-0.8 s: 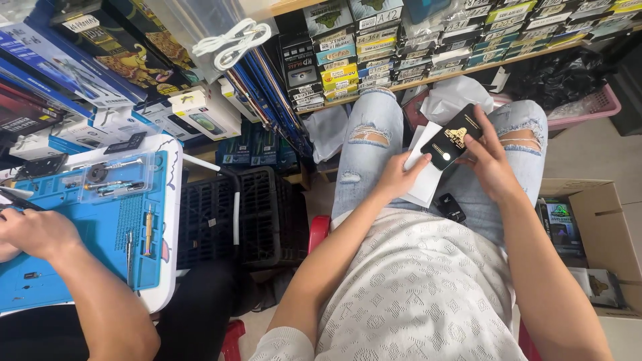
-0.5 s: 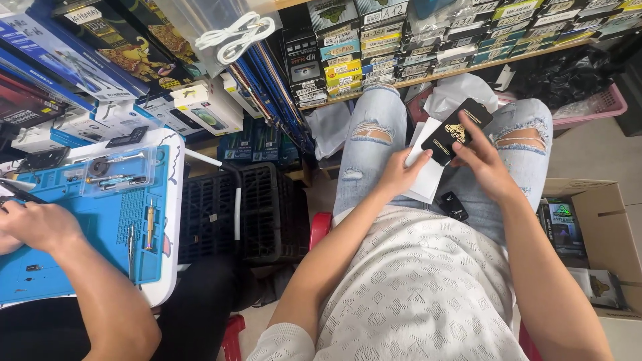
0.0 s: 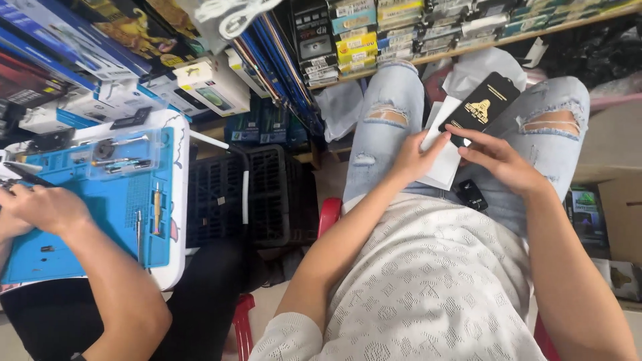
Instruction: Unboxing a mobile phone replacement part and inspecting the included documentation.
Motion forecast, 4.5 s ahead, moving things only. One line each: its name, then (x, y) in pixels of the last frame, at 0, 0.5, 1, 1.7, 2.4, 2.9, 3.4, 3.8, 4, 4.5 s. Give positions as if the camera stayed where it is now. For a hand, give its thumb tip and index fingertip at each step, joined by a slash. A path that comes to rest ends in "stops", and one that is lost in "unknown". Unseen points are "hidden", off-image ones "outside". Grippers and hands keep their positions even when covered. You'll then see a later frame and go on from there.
black screen protector with gold logo: (478, 109) (481, 112) (471, 106) (476, 107) (484, 121) (484, 114) (483, 117) (490, 118) (492, 118) (525, 101)
left hand: (449, 134)/(449, 145) (450, 137)/(449, 145) (449, 130)/(445, 147) (447, 134)/(443, 148) (453, 141)/(453, 150) (449, 141)/(442, 154) (456, 140)/(445, 155) (455, 142)/(444, 158) (454, 140)/(445, 157) (454, 140)/(448, 153)
right hand: (460, 151)/(446, 128) (482, 129)/(476, 105) (462, 140)/(458, 111) (487, 125)/(489, 102) (494, 119)/(506, 86) (459, 149)/(448, 127) (496, 118)/(528, 85) (488, 121)/(487, 123) (488, 120)/(487, 123) (525, 104)/(528, 115)

